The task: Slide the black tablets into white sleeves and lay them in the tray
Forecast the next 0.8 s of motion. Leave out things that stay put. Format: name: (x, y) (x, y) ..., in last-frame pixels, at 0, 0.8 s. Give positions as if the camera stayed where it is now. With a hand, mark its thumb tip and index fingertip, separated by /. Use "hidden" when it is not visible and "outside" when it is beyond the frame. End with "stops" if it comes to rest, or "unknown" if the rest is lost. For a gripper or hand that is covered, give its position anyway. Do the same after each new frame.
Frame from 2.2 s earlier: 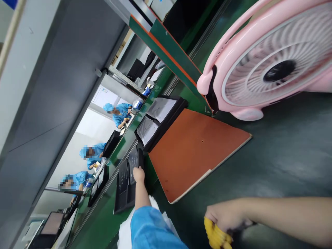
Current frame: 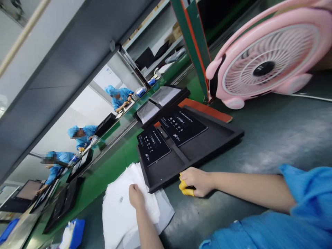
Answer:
white translucent sleeve: (131, 202) (155, 201)
left hand: (134, 184)/(138, 186) (170, 179)/(169, 187)
right hand: (184, 192)/(185, 193) (190, 176)/(188, 175)

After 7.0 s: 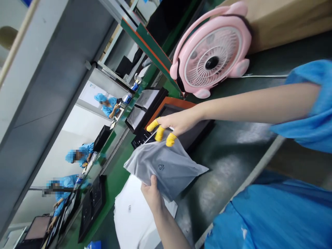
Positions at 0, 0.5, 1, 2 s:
black tablet: (167, 165) (172, 167) (174, 162) (176, 129)
white translucent sleeve: (165, 166) (171, 168) (172, 163) (175, 129)
left hand: (152, 174)/(149, 170) (157, 175)/(151, 169) (150, 174)/(148, 167) (138, 191)/(139, 191)
right hand: (158, 134)/(156, 130) (160, 136)/(157, 130) (170, 151)/(169, 146) (155, 118)/(158, 117)

